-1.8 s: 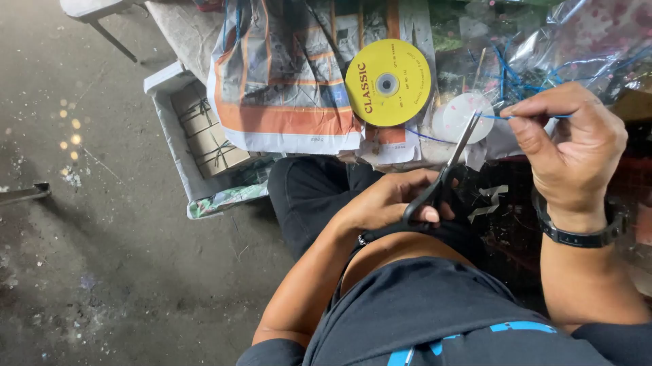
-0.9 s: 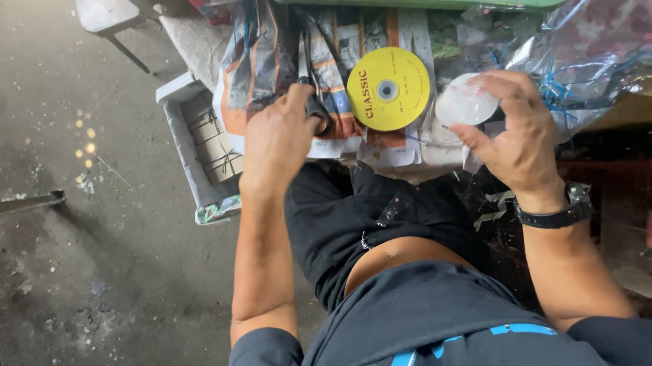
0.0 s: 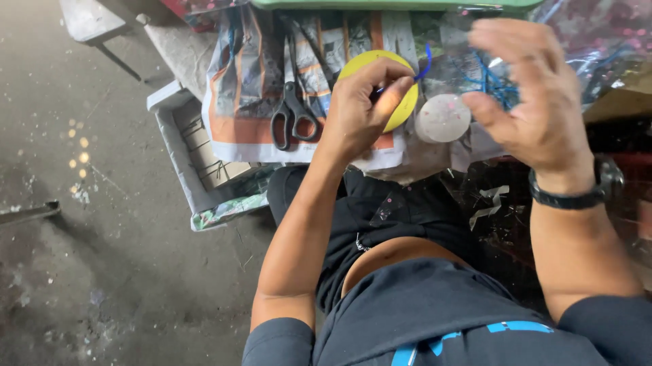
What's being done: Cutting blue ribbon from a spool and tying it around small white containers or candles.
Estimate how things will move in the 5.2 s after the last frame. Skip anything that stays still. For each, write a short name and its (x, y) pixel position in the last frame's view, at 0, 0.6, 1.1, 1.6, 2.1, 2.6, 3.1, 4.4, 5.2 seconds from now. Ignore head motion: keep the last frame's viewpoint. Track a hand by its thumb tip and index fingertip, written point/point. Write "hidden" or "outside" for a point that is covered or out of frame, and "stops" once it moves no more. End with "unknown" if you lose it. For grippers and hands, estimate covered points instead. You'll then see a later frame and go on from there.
shiny dark blue ribbon: (424, 67) (442, 97) (434, 101) (441, 62) (433, 107) (361, 107) (444, 116) (453, 112) (442, 123)
left hand: (406, 82)/(410, 88) (420, 100)/(411, 100) (452, 140)/(451, 128) (421, 61)/(435, 30) (413, 114)/(410, 108) (455, 138)/(449, 130) (439, 122)/(435, 121) (439, 108)/(439, 114) (429, 136)/(420, 140)
right hand: (465, 99)/(475, 39) (470, 95)/(481, 94) (467, 130)/(470, 136) (453, 68)/(452, 37) (484, 114)/(490, 112) (464, 133)/(469, 132) (471, 116)/(464, 116) (473, 108)/(462, 106) (476, 106)/(471, 83)

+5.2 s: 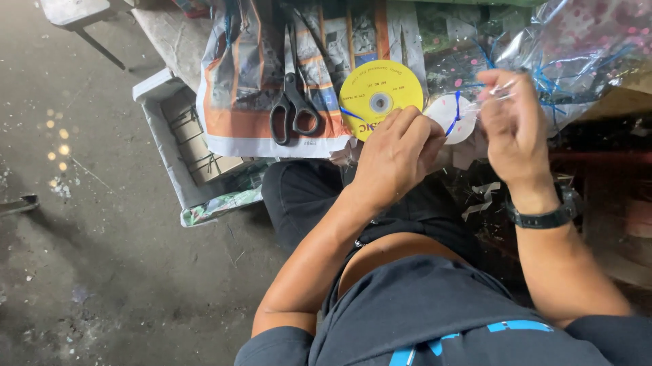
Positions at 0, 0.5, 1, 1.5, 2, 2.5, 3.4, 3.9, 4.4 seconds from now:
black-handled scissors: (291, 89) (291, 89) (296, 91) (288, 133) (427, 169) (431, 164) (453, 150) (445, 160) (440, 64)
white candle in cellophane: (452, 119) (448, 106) (473, 84) stops
shiny dark blue ribbon: (454, 120) (460, 113) (447, 125) (449, 122) (467, 109) (461, 118) (469, 126) (471, 119) (471, 119)
left hand: (440, 133)/(431, 137) (458, 145)/(445, 148) (305, 118)/(279, 94) (315, 174)/(315, 140) (432, 200)/(439, 178) (433, 195)/(421, 192) (455, 179)/(447, 170) (446, 197)/(460, 148) (409, 78)/(423, 33)
right hand: (490, 103)/(483, 79) (463, 85)/(476, 91) (486, 105)/(518, 58) (473, 113)/(475, 89) (492, 115)/(492, 109) (481, 109)/(482, 108) (492, 112)/(494, 114) (533, 93)/(539, 66) (499, 55)/(506, 57)

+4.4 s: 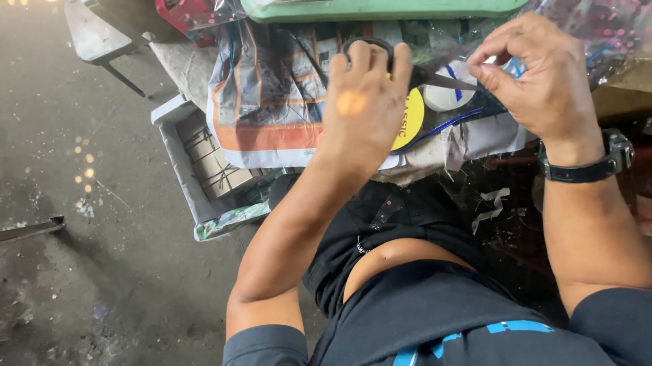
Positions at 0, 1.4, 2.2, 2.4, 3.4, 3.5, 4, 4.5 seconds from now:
black-handled scissors: (416, 73) (326, 84) (324, 70) (320, 99) stops
white candle in cellophane: hidden hidden hidden (476, 75) (452, 93) stops
left hand: (387, 87)/(396, 47) (322, 113)/(301, 71) (317, 106)/(305, 87) (297, 118)/(297, 106) (316, 141)/(315, 143) (329, 157)/(317, 156) (427, 176)/(426, 133) (429, 110)/(409, 63)

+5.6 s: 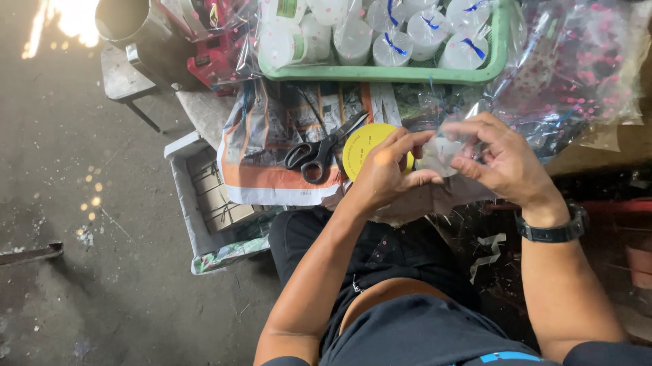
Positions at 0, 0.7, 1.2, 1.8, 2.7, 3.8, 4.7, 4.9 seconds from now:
white candle in cellophane: (440, 155) (436, 155) (433, 160) (427, 158) (440, 164) (437, 153) (427, 171) (412, 175)
left hand: (438, 180)/(433, 136) (434, 151)/(429, 146) (436, 153)/(421, 152) (414, 159)/(416, 151) (429, 158)/(429, 153) (399, 151)/(407, 145) (394, 142)/(389, 143) (425, 141)/(412, 146)
right hand: (449, 162)/(443, 132) (444, 151)/(443, 131) (442, 151)/(443, 152) (436, 157)/(436, 158) (442, 153)/(443, 151) (433, 156)/(433, 157) (416, 169)/(414, 157) (413, 166)/(419, 165)

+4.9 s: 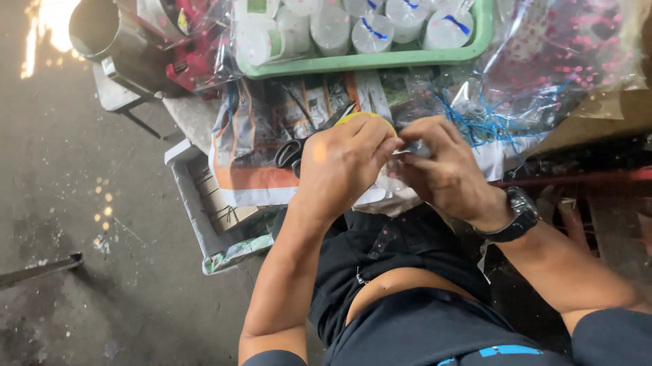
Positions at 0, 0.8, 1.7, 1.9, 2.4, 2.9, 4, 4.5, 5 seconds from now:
white candle in cellophane: (392, 173) (405, 180) (420, 122) (415, 140) (415, 146) (398, 146) (423, 156) (426, 158) (416, 165)
thin light blue ribbon strip: hidden hidden hidden (392, 157) (401, 159) hidden (440, 140) (417, 140) (414, 147)
left hand: (401, 138)/(388, 144) (417, 175)/(426, 166) (435, 185)/(431, 187) (404, 171)/(411, 180) (419, 185)/(416, 194) (398, 173)/(403, 192) (423, 141)/(422, 140) (426, 143)/(421, 144) (424, 141)/(423, 149)
right hand: (393, 164)/(400, 162) (443, 140)/(431, 161) (455, 112)/(446, 127) (432, 125)/(433, 146) (422, 128)/(441, 135) (409, 150)/(407, 146) (430, 137)/(432, 137) (436, 138)/(437, 137) (415, 145)/(429, 146)

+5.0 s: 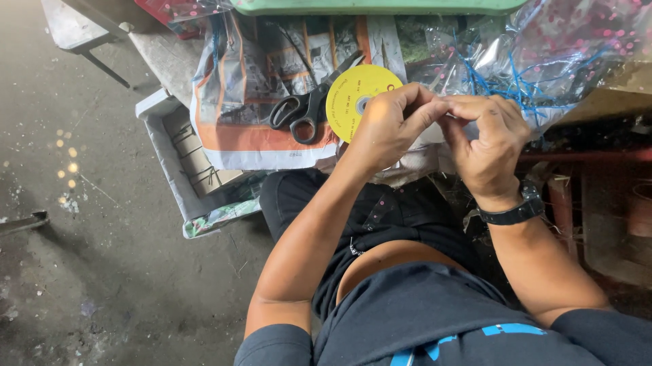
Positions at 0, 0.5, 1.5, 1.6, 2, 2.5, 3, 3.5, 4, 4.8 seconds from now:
white candle in cellophane: (432, 132) (437, 119) (437, 119) (437, 119) (430, 122) (429, 120) (446, 127) (445, 131) (445, 129) (438, 125)
thin light blue ribbon strip: (452, 108) (447, 117) (442, 184) (442, 184) (433, 162) (441, 167) (448, 134) (455, 97) (451, 97) (440, 110)
left hand: (444, 105)/(440, 114) (433, 109)/(426, 109) (405, 70)/(400, 42) (406, 71)/(392, 85) (438, 93)/(437, 95) (439, 83)/(427, 91) (449, 121)/(454, 114) (455, 98)/(447, 94) (449, 103)/(445, 118) (442, 103)/(435, 117)
right hand: (434, 108)/(450, 111) (470, 117)/(477, 125) (484, 151)/(470, 140) (495, 139)/(469, 132) (447, 142)/(438, 135) (440, 140)/(439, 133) (459, 94)/(463, 100) (466, 113)/(467, 110) (471, 104)/(467, 101) (477, 127)/(487, 123)

